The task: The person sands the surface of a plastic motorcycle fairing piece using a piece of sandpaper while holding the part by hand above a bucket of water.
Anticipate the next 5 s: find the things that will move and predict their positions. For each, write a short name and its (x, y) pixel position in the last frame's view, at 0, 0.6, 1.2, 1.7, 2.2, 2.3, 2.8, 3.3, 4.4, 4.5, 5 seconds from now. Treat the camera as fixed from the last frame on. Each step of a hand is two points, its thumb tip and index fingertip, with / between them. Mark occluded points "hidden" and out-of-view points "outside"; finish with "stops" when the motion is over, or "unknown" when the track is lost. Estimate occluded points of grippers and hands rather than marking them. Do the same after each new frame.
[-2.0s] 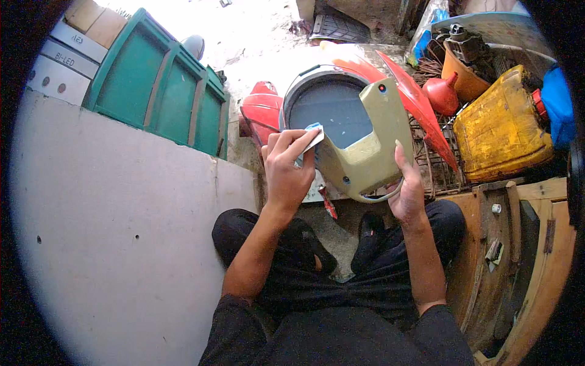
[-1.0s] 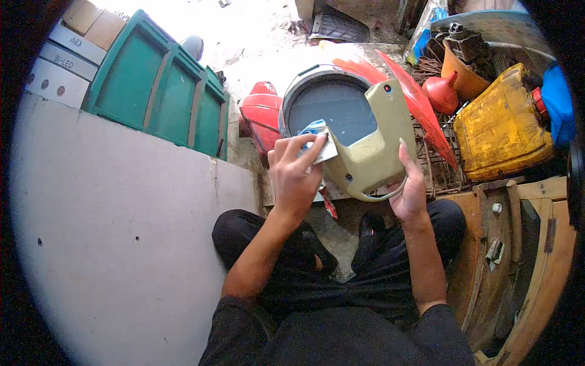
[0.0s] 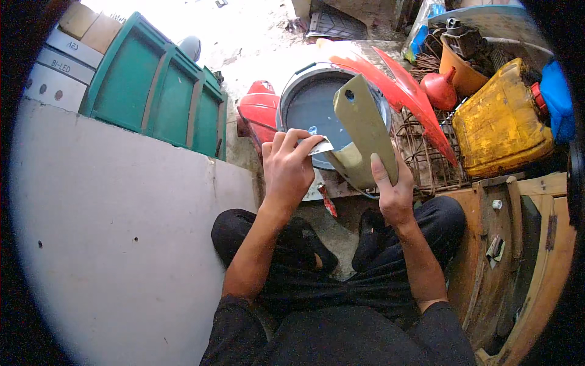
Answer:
small piece of sandpaper: (321, 146) (312, 144) (323, 146) (304, 137) (330, 148) (336, 154) (307, 139) (340, 158) (311, 143) (307, 138) (337, 159)
left hand: (307, 151)/(318, 137) (315, 150)/(320, 139) (313, 158)/(319, 137) (306, 145)/(309, 130) (319, 155)/(331, 140) (324, 161)/(335, 144) (304, 143)/(308, 128) (327, 163)/(340, 149) (309, 145)/(315, 132) (302, 143)/(308, 128) (325, 161)/(338, 150)
right hand: (372, 159)/(376, 146) (388, 149)/(380, 143) (401, 142)/(393, 131) stops

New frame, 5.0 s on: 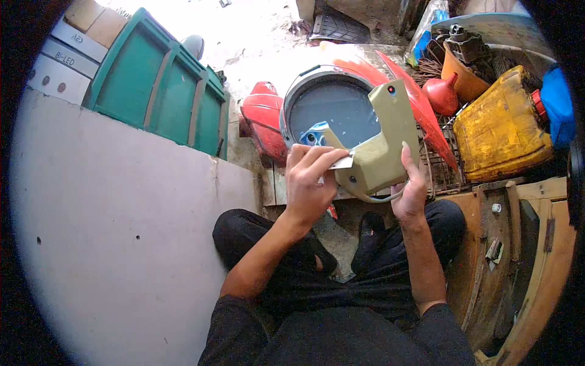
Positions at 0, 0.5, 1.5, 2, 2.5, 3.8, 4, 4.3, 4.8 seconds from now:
small piece of sandpaper: (343, 161) (315, 139) (307, 142) (314, 138) (306, 135) (315, 143) (338, 160) (333, 162) (333, 153)
left hand: (330, 162)/(345, 151) (309, 144)/(316, 128) (315, 147)/(318, 138) (316, 142)/(316, 128) (312, 137)/(312, 125) (315, 150)/(322, 134) (324, 166)/(341, 148) (328, 168)/(343, 151) (321, 159)/(334, 143)
right hand: (408, 146)/(399, 136) (410, 146)/(400, 135) (413, 145)/(403, 134) (413, 146)/(403, 134) (408, 148)/(401, 136) (408, 148)/(399, 136) (411, 147)/(401, 136) (410, 147)/(401, 137) (399, 154)/(389, 147)

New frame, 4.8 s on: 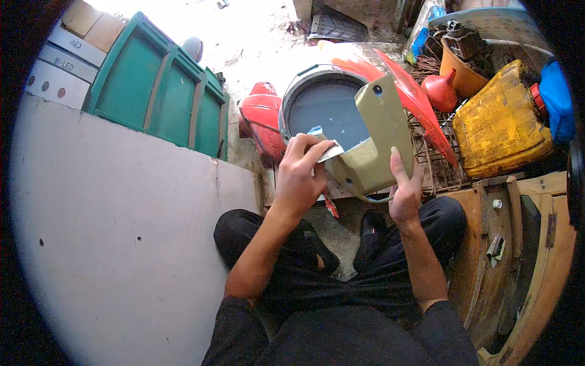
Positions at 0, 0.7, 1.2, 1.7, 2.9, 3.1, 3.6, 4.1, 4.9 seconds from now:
beige plastic fairing piece with blue tip: (378, 156) (379, 155) (381, 155) (381, 154) (383, 151) (385, 150) (387, 148) stops
small piece of sandpaper: (331, 152) (313, 141) (332, 155) (313, 147) (258, 134) (273, 158) (303, 179) (307, 176) (313, 177)
left hand: (319, 158)/(332, 141) (317, 149)/(321, 140) (321, 165)/(334, 144) (316, 151)/(322, 138) (266, 135)/(266, 130) (275, 162)/(272, 160) (305, 176)/(297, 183) (308, 178)/(308, 174) (313, 184)/(313, 176)
right hand: (397, 152)/(387, 145) (404, 147)/(398, 135) (410, 145)/(401, 134) (410, 144)/(399, 134) (413, 139)/(400, 132) (417, 139)/(402, 132) (419, 137)/(405, 129) (423, 137)/(410, 130) (418, 133)/(406, 128)

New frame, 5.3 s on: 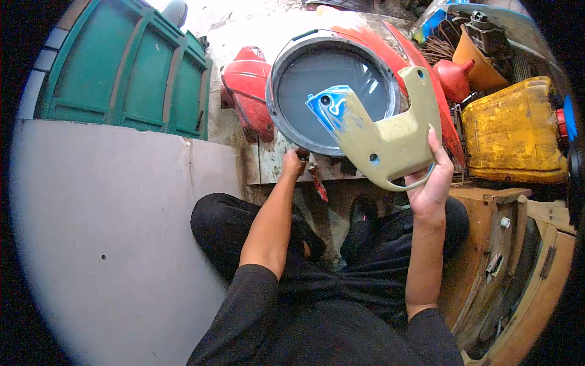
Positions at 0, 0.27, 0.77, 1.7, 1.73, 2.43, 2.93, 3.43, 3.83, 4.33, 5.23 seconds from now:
beige plastic fairing piece with blue tip: (400, 139) (399, 139) (399, 138) (392, 136) (391, 137) (390, 142) (391, 145) (396, 145) (388, 146) (382, 147) (387, 145)
small piece of sandpaper: (303, 154) (301, 154) (301, 154) (283, 145) (287, 141) (318, 147) (332, 150) (343, 166) (303, 133) (316, 133) (342, 161)
left hand: (303, 160)/(302, 155) (303, 161)/(302, 155) (304, 161)/(305, 156) (294, 171)/(306, 143) (301, 166)/(313, 137) (315, 150)/(327, 130) (317, 157)/(335, 131) (323, 168)/(342, 147) (314, 137)/(309, 124) (316, 139)/(318, 125) (341, 164)/(350, 152)
right hand: (436, 129)/(420, 117) (435, 129)/(420, 118) (436, 130)/(421, 119) (431, 129)/(413, 116) (429, 129)/(412, 117) (425, 135)/(411, 120) (428, 137)/(414, 122) (432, 138)/(420, 123) (424, 137)/(412, 122) (416, 140)/(405, 125) (420, 140)/(411, 125)

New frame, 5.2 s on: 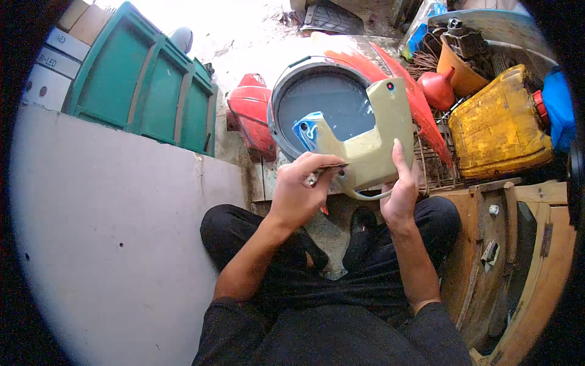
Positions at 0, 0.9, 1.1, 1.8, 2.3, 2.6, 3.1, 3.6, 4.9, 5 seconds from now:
small piece of sandpaper: (334, 167) (338, 171) (310, 145) (339, 167) (307, 142) (318, 145) (346, 168) (321, 143) (353, 169) (361, 178)
left hand: (333, 170)/(340, 159) (327, 173)/(340, 161) (313, 150)/(315, 138) (328, 170)/(342, 155) (310, 147)/(311, 135) (314, 152)/(321, 136) (335, 173)/(349, 157) (311, 151)/(322, 133) (342, 183)/(352, 157) (345, 193)/(359, 167)

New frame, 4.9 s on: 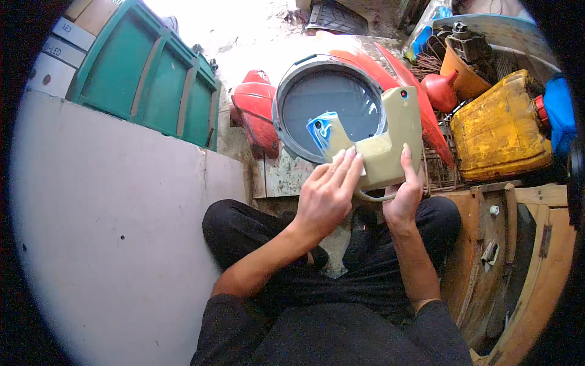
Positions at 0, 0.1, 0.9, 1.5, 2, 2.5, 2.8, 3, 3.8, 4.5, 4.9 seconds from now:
beige plastic fairing piece with blue tip: (383, 155) (385, 154) (385, 152) (377, 155) (373, 160) (362, 143) (374, 135) (378, 135) (396, 132) (386, 131) (386, 131)
small piece of sandpaper: (358, 167) (366, 176) (357, 172) (354, 165) (298, 121) (298, 135) (312, 143) (305, 146) (306, 169) stops
left hand: (347, 180)/(357, 155) (350, 190)/(364, 164) (337, 186)/(359, 160) (348, 186)/(359, 160) (293, 130)/(296, 112) (294, 144)/(295, 128) (305, 153)/(308, 137) (299, 153)/(303, 139) (307, 170)/(305, 170) (309, 171)/(308, 167) (311, 173)/(310, 168)
right hand: (411, 148)/(403, 139) (412, 146)/(404, 137) (412, 144)/(405, 135) (401, 144)/(393, 136) (381, 158)/(386, 139) (380, 143)/(374, 130) (398, 143)/(369, 116) (401, 139)/(372, 115) (416, 136)/(389, 112) (406, 133)/(384, 111) (405, 135)/(381, 112)

